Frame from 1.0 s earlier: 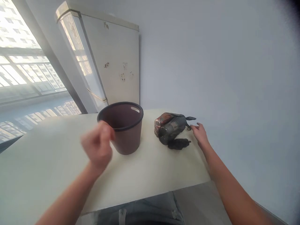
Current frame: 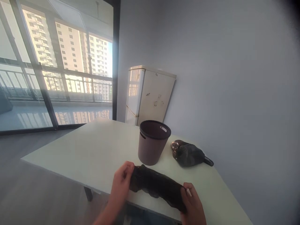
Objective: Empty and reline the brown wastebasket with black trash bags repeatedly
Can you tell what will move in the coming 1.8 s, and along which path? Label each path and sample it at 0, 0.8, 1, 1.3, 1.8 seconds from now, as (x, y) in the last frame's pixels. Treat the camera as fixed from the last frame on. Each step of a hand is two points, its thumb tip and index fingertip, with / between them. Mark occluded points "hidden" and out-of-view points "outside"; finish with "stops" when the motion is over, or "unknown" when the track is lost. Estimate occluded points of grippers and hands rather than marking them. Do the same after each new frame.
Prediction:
black trash bag: (157, 187) (151, 186) (154, 176) (153, 198) (160, 194)
left hand: (135, 164)/(134, 173) (118, 158)/(119, 165) (108, 151)/(107, 162) (117, 158)/(118, 165) (133, 174)/(137, 181)
right hand: (178, 189)/(180, 191) (178, 175)/(173, 175) (187, 177)/(180, 175) (181, 183)/(177, 177) (143, 205)/(144, 199)

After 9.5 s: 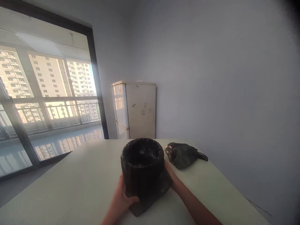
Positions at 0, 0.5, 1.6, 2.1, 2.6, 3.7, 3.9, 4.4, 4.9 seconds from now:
brown wastebasket: (143, 170) (143, 165) (154, 143) (154, 143) (154, 143) (154, 143) (154, 143) (167, 143) (183, 146)
translucent black trash bag: (183, 155) (181, 154) (182, 157) (173, 169) (152, 196) (109, 182) (117, 180) (124, 180) (123, 179)
black trash bag: (144, 174) (146, 167) (154, 144) (152, 145) (152, 145) (152, 145) (152, 146) (165, 145) (181, 147)
left hand: (136, 195)/(126, 169) (142, 185)/(128, 167) (153, 158)/(145, 142) (144, 176)/(142, 168) outside/(141, 189) (117, 192)/(117, 195) (121, 190)/(119, 192) (122, 200)/(122, 194) (125, 183)/(127, 180)
right hand: (158, 157)/(153, 156) (185, 149)/(183, 143) (195, 157)/(194, 157) unknown

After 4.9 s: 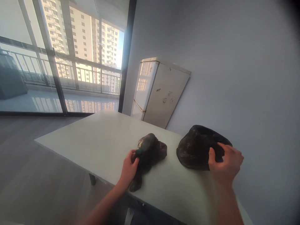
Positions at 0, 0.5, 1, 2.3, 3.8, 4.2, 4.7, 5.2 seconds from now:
translucent black trash bag: (149, 155) (152, 155) (145, 151) (147, 156) (153, 157) (149, 157) (155, 150) (151, 156)
black trash bag: (202, 148) (208, 148) stops
clear bottle with teal cap: hidden hidden hidden hidden (162, 161) (169, 155) (175, 157) (119, 116)
left hand: (139, 156)/(140, 154) (149, 157)/(147, 153) (127, 144)/(126, 144) (128, 137)/(130, 137) (147, 138)/(147, 142) (135, 138)/(134, 139) (161, 174)/(160, 148) (125, 122)/(120, 120)
right hand: (209, 148)/(212, 144) (162, 153)/(160, 157) (167, 159)/(167, 157) (176, 157)/(170, 153) (159, 162)/(163, 153) (175, 157)/(175, 154) (190, 147)/(187, 146) (165, 158)/(157, 151)

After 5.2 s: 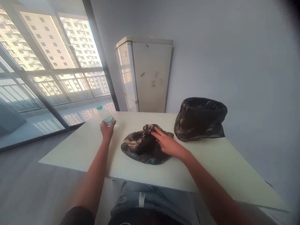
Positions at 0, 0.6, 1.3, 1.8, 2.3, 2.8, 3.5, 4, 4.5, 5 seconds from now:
translucent black trash bag: (145, 146) (147, 147) (150, 144) (154, 146) (147, 148) (147, 148) (147, 148) (147, 148) (147, 148) (150, 149)
clear bottle with teal cap: hidden hidden hidden (148, 141) (165, 144) (99, 134) stops
orange soda can: hidden hidden hidden (164, 149) (165, 148) (165, 147) (172, 140) (150, 143) (125, 123) (126, 124)
left hand: (115, 121)/(109, 121) (119, 132)/(120, 127) (131, 155)/(134, 144) (137, 155)/(132, 142) (159, 163)/(153, 143) (109, 140)/(101, 139) (102, 138)/(93, 137) (151, 147)/(147, 138) (128, 125)/(122, 124) (129, 126)/(123, 124)
right hand: (161, 143)/(152, 139) (153, 145)/(151, 148) (154, 147)/(150, 140) (155, 139)/(156, 134) (183, 132)/(172, 129) (173, 144)/(164, 147) (170, 143)/(167, 132) (163, 142)/(155, 131) (166, 136)/(159, 129) (164, 140)/(164, 142)

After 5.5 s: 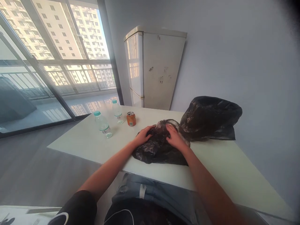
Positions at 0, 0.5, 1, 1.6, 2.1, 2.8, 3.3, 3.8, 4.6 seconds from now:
translucent black trash bag: (159, 146) (161, 147) (162, 145) (167, 154) (158, 148) (162, 145) (162, 151) (161, 158) (147, 169)
orange soda can: hidden (175, 130) (197, 125) (166, 135) (125, 131) stops
left hand: (152, 136)/(156, 128) (146, 134)/(151, 132) (151, 136)/(152, 128) (163, 143)/(162, 125) (130, 134)/(123, 128) (133, 145)/(133, 142) (135, 146)/(137, 141) (158, 159)/(159, 150) (126, 147)/(129, 147)
right hand: (167, 137)/(161, 126) (172, 135)/(174, 126) (202, 128)/(189, 119) (168, 144)/(169, 126) (163, 133)/(164, 132) (144, 149)/(142, 143) (165, 174)/(166, 179) (177, 173)/(175, 175) (197, 187)/(186, 180)

